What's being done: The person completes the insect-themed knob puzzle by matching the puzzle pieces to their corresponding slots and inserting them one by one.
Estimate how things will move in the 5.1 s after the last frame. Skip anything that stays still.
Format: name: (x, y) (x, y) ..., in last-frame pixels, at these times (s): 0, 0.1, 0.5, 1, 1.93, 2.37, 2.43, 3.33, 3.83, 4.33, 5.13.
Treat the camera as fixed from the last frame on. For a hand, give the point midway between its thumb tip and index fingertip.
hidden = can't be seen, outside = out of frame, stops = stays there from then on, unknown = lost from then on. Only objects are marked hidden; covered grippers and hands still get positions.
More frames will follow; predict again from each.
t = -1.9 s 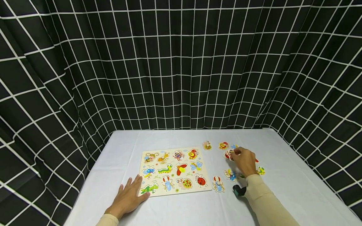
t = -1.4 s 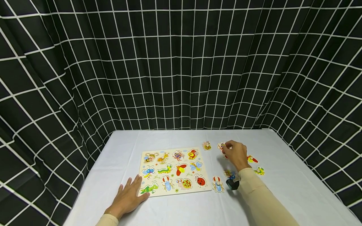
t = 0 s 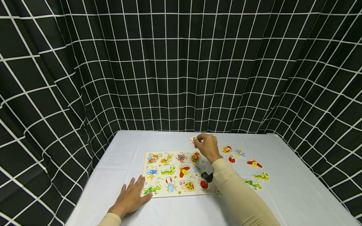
spider puzzle piece: (193, 141) (192, 140) (185, 144) (181, 149) (179, 158) (179, 158) (179, 158) (179, 157) (182, 157) stops
right hand: (199, 139) (197, 140) (191, 143) (186, 147) (183, 155) (183, 155) (183, 155) (183, 153) (190, 139) (206, 128) (230, 130)

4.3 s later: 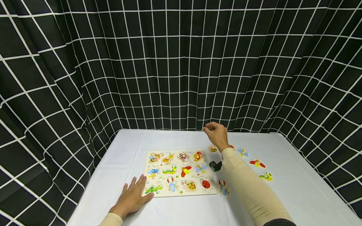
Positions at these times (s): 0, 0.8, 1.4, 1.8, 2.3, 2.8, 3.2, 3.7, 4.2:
yellow and red bee puzzle piece: (232, 147) (232, 147) (232, 147) (232, 147) (228, 148) (229, 148) (228, 148) (228, 141) (226, 136)
right hand: (208, 127) (233, 129) (234, 137) (235, 140) (235, 145) (234, 148) (234, 147) (235, 140) (233, 134)

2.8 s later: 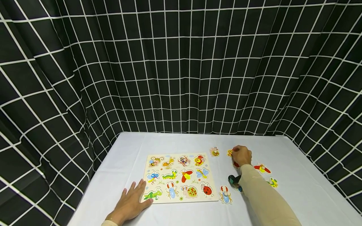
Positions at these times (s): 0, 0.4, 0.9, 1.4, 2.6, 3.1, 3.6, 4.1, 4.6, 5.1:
yellow and red bee puzzle piece: (231, 153) (230, 152) (230, 145) (228, 140) (206, 142) (199, 148) (196, 155) (197, 159) stops
right hand: (237, 152) (237, 150) (238, 143) (236, 138) (213, 139) (205, 145) (201, 152) (202, 156) stops

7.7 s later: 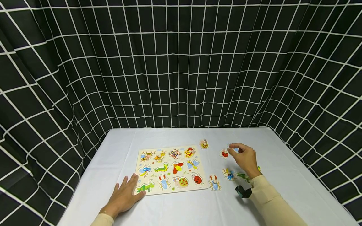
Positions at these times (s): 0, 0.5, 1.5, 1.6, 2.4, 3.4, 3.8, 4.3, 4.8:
blue fly puzzle piece: (228, 174) (228, 174) (228, 174) (228, 174) (226, 173) (216, 163) (198, 155) (174, 154) (153, 160)
right hand: (232, 148) (233, 158) (233, 172) (232, 173) (231, 171) (220, 161) (203, 155) (179, 153) (158, 157)

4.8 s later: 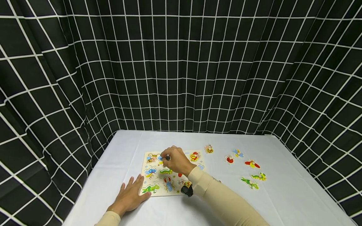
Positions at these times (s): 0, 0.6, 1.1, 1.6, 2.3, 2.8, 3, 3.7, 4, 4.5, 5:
blue fly puzzle piece: (161, 161) (150, 163) (148, 171) (148, 173) (148, 173) (151, 172) stops
right hand: (165, 159) (155, 163) (152, 170) (152, 173) (151, 173) (152, 161) (154, 155) (196, 130) (214, 128) (243, 137) (257, 146)

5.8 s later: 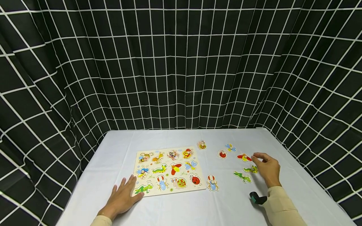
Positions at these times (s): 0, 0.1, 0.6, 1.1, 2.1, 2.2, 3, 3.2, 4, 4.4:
green caterpillar puzzle piece: (251, 169) (251, 169) (249, 170) (249, 170) (243, 155) (240, 152) (211, 142) (201, 143) (169, 151) (161, 154)
right hand: (257, 156) (257, 157) (258, 165) (256, 169) (250, 150) (247, 149) (218, 139) (210, 139) (177, 147) (168, 150)

